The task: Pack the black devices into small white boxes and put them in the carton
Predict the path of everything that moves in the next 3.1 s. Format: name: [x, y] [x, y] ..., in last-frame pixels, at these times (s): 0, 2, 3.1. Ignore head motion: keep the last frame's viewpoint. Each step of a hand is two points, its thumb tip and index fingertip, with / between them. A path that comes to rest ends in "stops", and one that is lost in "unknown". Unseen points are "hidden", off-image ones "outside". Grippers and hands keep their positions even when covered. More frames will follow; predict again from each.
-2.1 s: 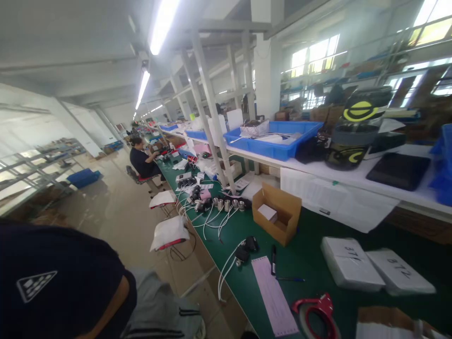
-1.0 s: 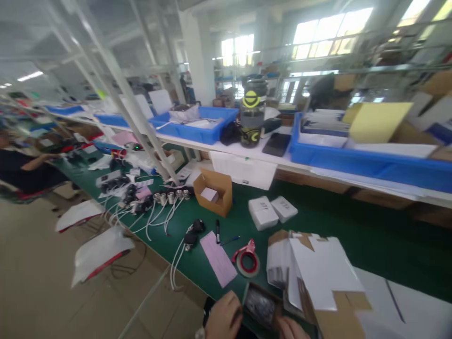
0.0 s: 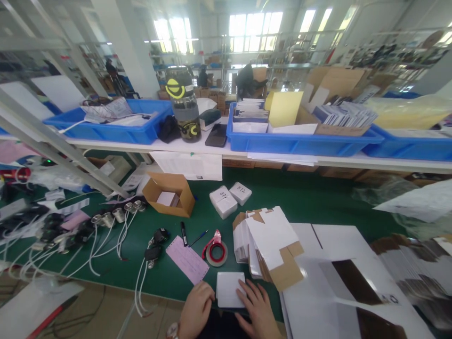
small white box: [231, 289] [158, 197] [176, 199]
left hand: [210, 300]/[220, 300] [149, 207]/[155, 201] [163, 213]/[171, 208]
right hand: [242, 312]/[233, 291] [155, 194]/[167, 196] [179, 203]/[182, 203]

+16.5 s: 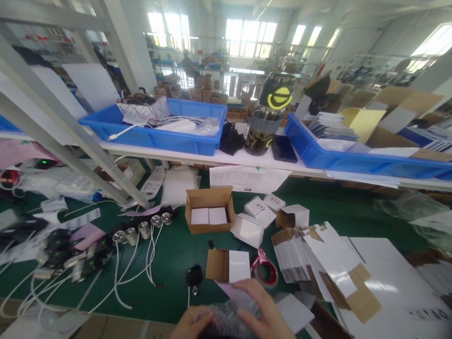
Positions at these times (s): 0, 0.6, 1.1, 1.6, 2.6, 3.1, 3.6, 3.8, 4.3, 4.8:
small white box: [293, 313] [293, 313] [293, 313] [293, 313] [290, 312] [289, 312] [279, 310] [273, 308] [273, 310] [270, 311]
black device with white cable: [230, 322] [220, 332] [237, 311] [256, 315] [286, 320] [291, 320] [275, 309] [269, 305] [268, 307] hidden
clear bubble wrap bag: [232, 316] [221, 331] [237, 306] [256, 312] [286, 320] [291, 320] [275, 308] [269, 304] [268, 306] hidden
left hand: [215, 311]/[217, 330] outside/[218, 326] [246, 302]/[243, 294] [287, 305]/[287, 310] [284, 302]/[292, 305] [279, 322]/[281, 327] [279, 335]/[289, 320] [276, 337]/[290, 323] [261, 322]/[270, 315] [258, 335]/[274, 336]

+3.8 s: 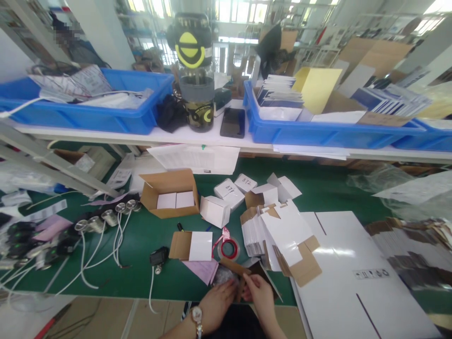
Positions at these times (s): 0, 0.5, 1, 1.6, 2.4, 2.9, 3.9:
small white box: [227, 281] [225, 282] [222, 283] [224, 279] [204, 263] [164, 195] [161, 198]
left hand: [227, 303]/[242, 292] [208, 294]/[219, 287] [206, 304]/[220, 304] [215, 292]/[227, 263] [200, 277]/[201, 250] [138, 199]/[135, 195] [163, 244]/[166, 248]
right hand: [243, 273]/[243, 281] [238, 280]/[240, 265] [227, 304]/[223, 283] [230, 291]/[222, 269] [228, 272]/[241, 249] [163, 198]/[176, 191] [270, 287]/[280, 283]

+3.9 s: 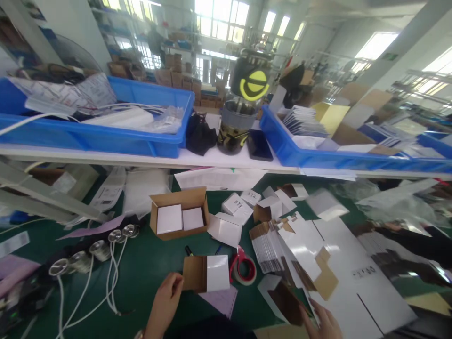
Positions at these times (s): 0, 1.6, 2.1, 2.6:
black device with white cable: hidden [179, 297] [222, 337] outside
left hand: [183, 279]/[184, 283] [187, 296]/[180, 289] outside/[212, 299] outside

